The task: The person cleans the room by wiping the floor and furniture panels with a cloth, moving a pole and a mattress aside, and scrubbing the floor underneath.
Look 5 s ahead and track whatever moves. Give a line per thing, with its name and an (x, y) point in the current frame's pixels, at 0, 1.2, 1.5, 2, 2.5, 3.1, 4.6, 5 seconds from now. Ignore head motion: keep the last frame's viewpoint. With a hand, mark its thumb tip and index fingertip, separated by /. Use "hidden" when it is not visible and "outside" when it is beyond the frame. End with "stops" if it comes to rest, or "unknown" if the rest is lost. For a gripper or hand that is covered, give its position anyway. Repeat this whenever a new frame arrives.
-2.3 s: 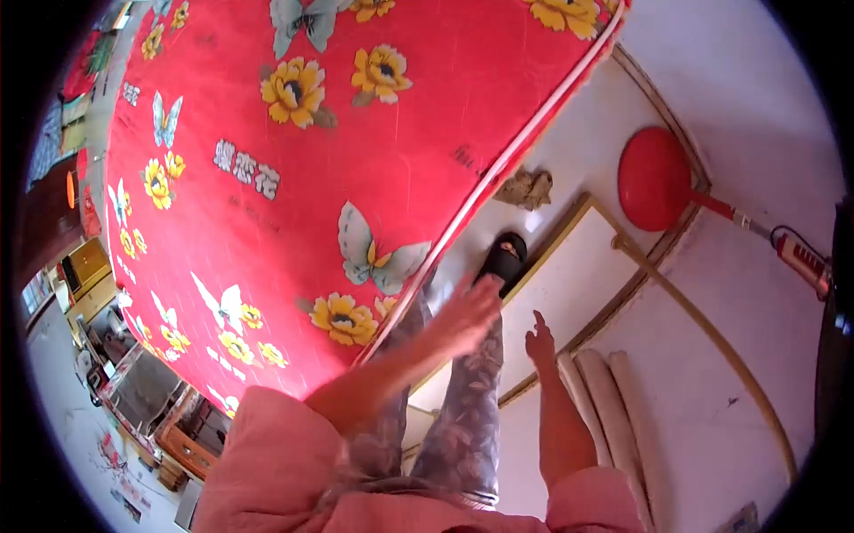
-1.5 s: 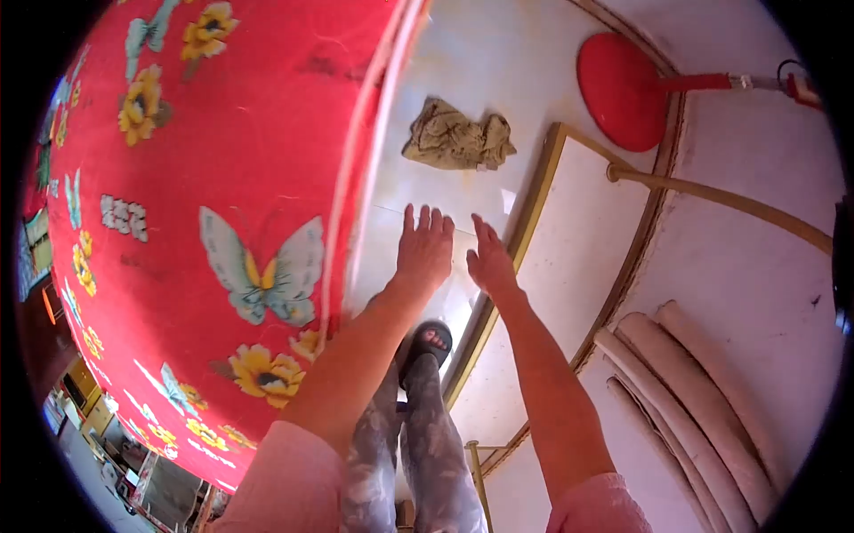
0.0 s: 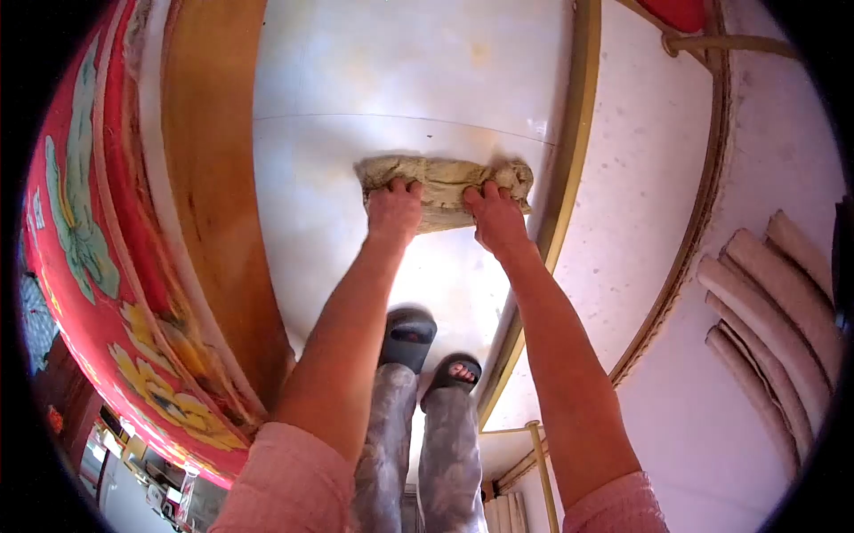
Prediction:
olive-brown cleaning cloth: (444, 187) (457, 265) (459, 268) (406, 342) (412, 271) (421, 349) (412, 354) (435, 405)
left hand: (409, 210)/(409, 190) (418, 265)/(434, 244) (423, 256)/(436, 239) (375, 331)/(388, 316) (379, 276)/(389, 248) (397, 337)/(408, 312) (402, 337)/(410, 320) (427, 384)/(437, 372)
right hand: (485, 223)/(469, 193) (481, 272)/(479, 244) (483, 272)/(481, 247) (428, 345)/(420, 325) (449, 280)/(437, 254) (454, 348)/(440, 326) (458, 339)/(439, 322) (461, 387)/(456, 376)

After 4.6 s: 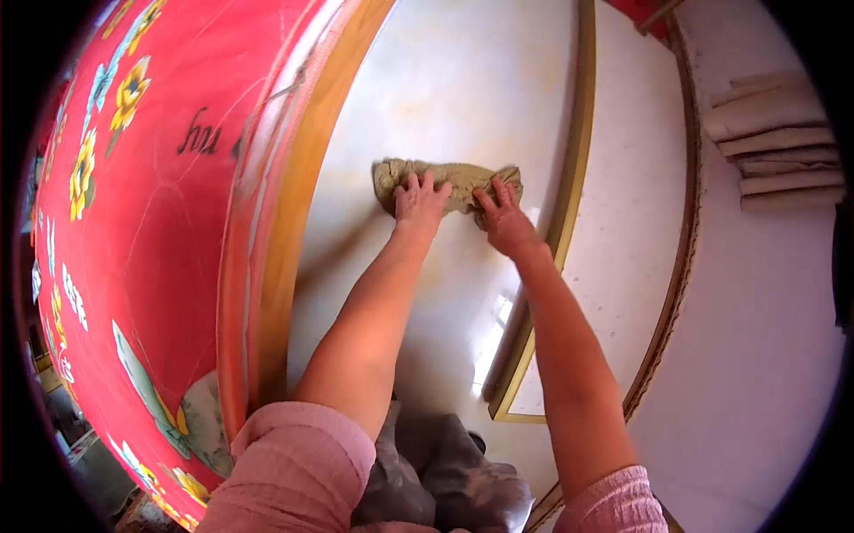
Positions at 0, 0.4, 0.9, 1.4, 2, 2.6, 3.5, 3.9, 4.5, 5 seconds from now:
olive-brown cleaning cloth: (452, 184) (467, 282) (429, 395) (465, 242) (379, 207) (372, 358) (365, 358) (360, 370) (383, 387) (385, 384)
left hand: (428, 210)/(442, 188) (442, 309)/(458, 291) (410, 388)/(416, 379) (438, 271)/(460, 242) (361, 221)/(360, 191) (389, 401)/(387, 376) (401, 491)/(397, 475) (378, 427)/(378, 415) (388, 381)/(371, 350) (375, 388)/(375, 372)
right hand: (496, 223)/(476, 192) (490, 317)/(487, 290) (444, 410)/(438, 395) (476, 296)/(477, 269) (391, 253)/(384, 226) (420, 406)/(403, 381) (418, 392)/(403, 380) (412, 421)/(400, 405) (455, 483)/(445, 468) (405, 414)/(392, 396)

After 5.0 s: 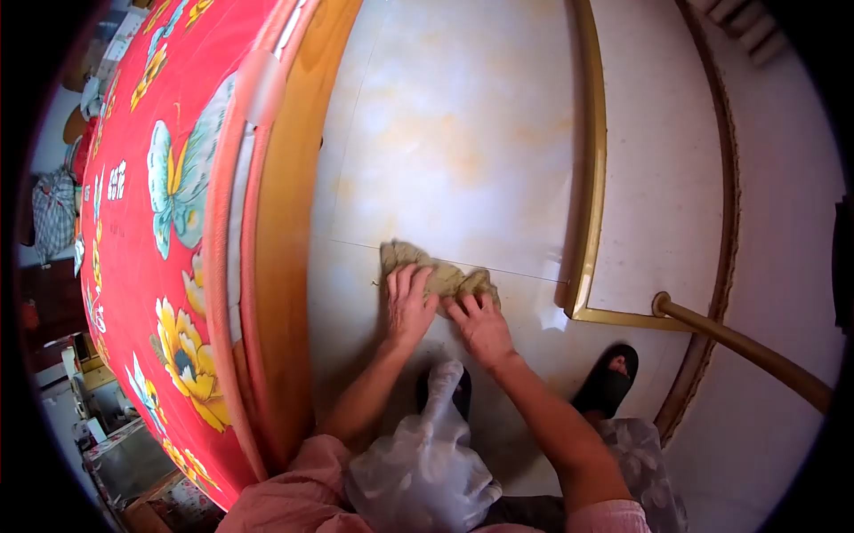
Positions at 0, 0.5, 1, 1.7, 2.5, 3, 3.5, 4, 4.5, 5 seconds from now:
olive-brown cleaning cloth: (439, 276) (413, 150) (362, 246) (392, 256) (353, 264) (348, 141) (298, 191) (326, 265) (420, 292) (423, 213)
left hand: (430, 293)/(428, 268) (403, 155)/(380, 128) (338, 247)/(313, 246) (281, 144)/(293, 140) (393, 280)/(372, 256) (372, 144)/(349, 125) (294, 173)/(275, 181) (325, 261)/(301, 271) (387, 284)/(383, 280) (421, 192)/(383, 180)
right hand: (466, 325)/(449, 297) (441, 211)/(432, 179) (394, 298)/(377, 269) (485, 253)/(479, 209) (468, 253)/(464, 214) (436, 255)/(431, 227) (438, 253)/(433, 227) (441, 260)/(435, 232) (425, 289)/(420, 268) (462, 225)/(451, 186)

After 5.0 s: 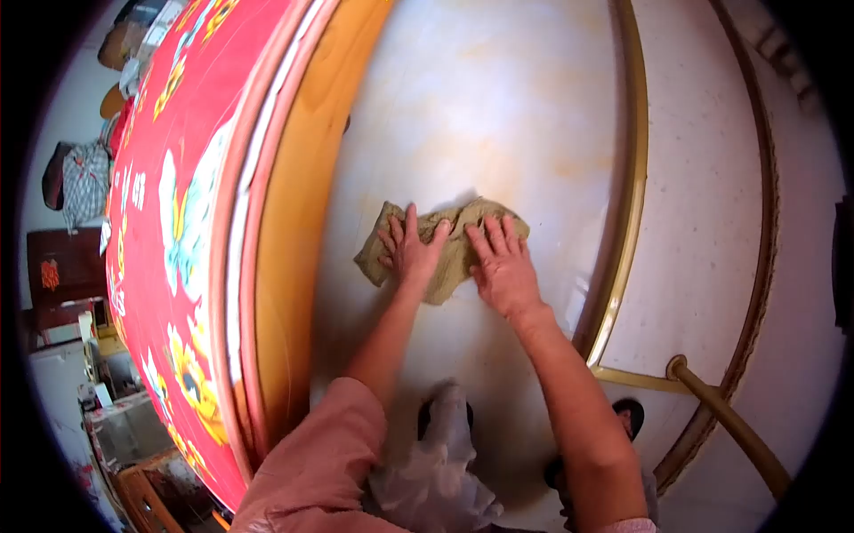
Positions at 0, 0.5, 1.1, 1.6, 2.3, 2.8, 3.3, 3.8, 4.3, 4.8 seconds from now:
olive-brown cleaning cloth: (447, 244) (432, 322) (424, 211) stops
glass pot lid with wooden knob: hidden hidden (334, 44) (334, 44) (338, 42) (447, 54) (488, 27) (578, 271) (524, 356) (455, 383)
left hand: (444, 226)/(407, 209) (427, 332)/(421, 307) (385, 105)/(383, 86) (325, 147)/(309, 131) (360, 71)/(345, 67) (496, 120)/(496, 99) (476, 105)/(455, 91) (428, 228)/(455, 233) (410, 272)/(419, 278) (309, 302)/(343, 297)
right hand: (482, 268)/(473, 227) (471, 349)/(463, 327) (520, 166)/(530, 141) (516, 166)/(527, 139) (514, 167)/(525, 140) (513, 165)/(525, 138) (521, 168)/(530, 145) (683, 302)/(664, 289) (681, 354)/(652, 324) (667, 353)/(633, 319)

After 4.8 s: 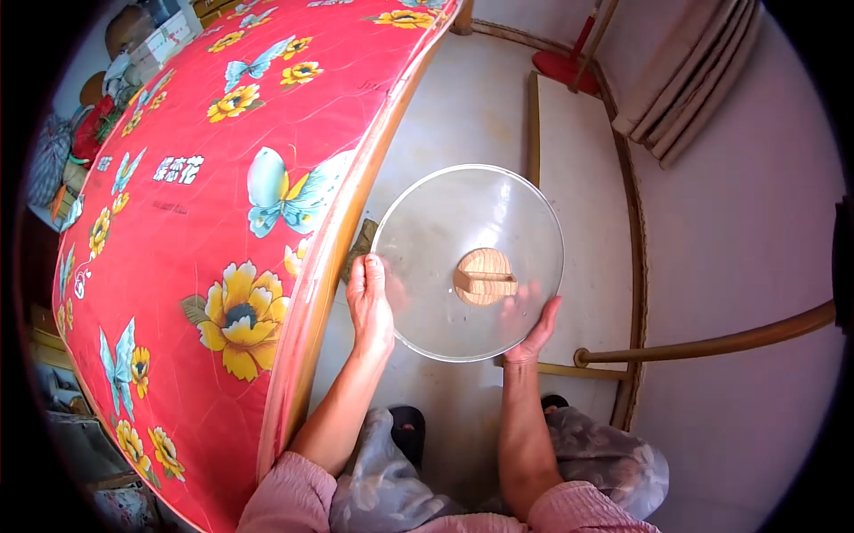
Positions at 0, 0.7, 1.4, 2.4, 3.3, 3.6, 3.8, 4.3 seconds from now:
glass pot lid with wooden knob: (468, 263) (326, 146) (270, 233) (100, 426) hidden hidden hidden hidden
left hand: (371, 256)/(384, 262) (230, 256)/(291, 227) (195, 341)/(233, 284) (124, 491)/(112, 442) unknown
right hand: (560, 300)/(533, 281) (530, 86)/(474, 106) (479, 86)/(414, 111) (236, 353)/(221, 359) (212, 409)/(209, 409) (184, 413)/(192, 413) (156, 426)/(164, 431) (119, 484)/(124, 491)

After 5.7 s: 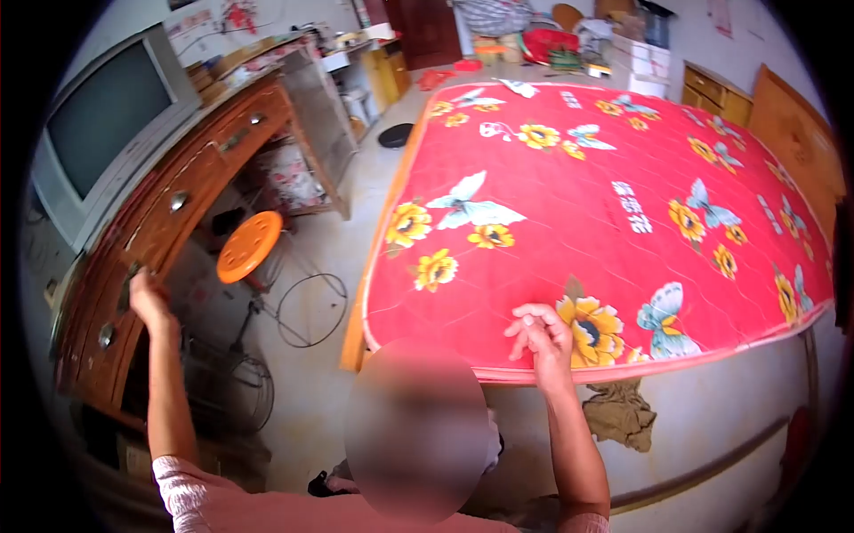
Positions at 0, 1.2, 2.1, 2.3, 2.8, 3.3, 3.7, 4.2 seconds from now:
olive-brown cleaning cloth: (619, 414) (626, 415) (662, 414) (643, 415) (583, 432) (594, 426) (651, 437) (642, 440)
left hand: (141, 268)/(148, 277) (624, 421)/(642, 406) (655, 423)/(669, 411) (630, 425)/(646, 415) (559, 432)/(579, 437) (582, 400)/(592, 394) (643, 416)/(663, 412) (623, 448)/(643, 436)
right hand: (529, 317)/(517, 313) (602, 473)/(604, 467) (610, 454)/(626, 449) (631, 448)/(652, 442) (567, 458)/(580, 447) (620, 436)/(619, 430) (662, 460)/(674, 451) (636, 455)/(654, 448)

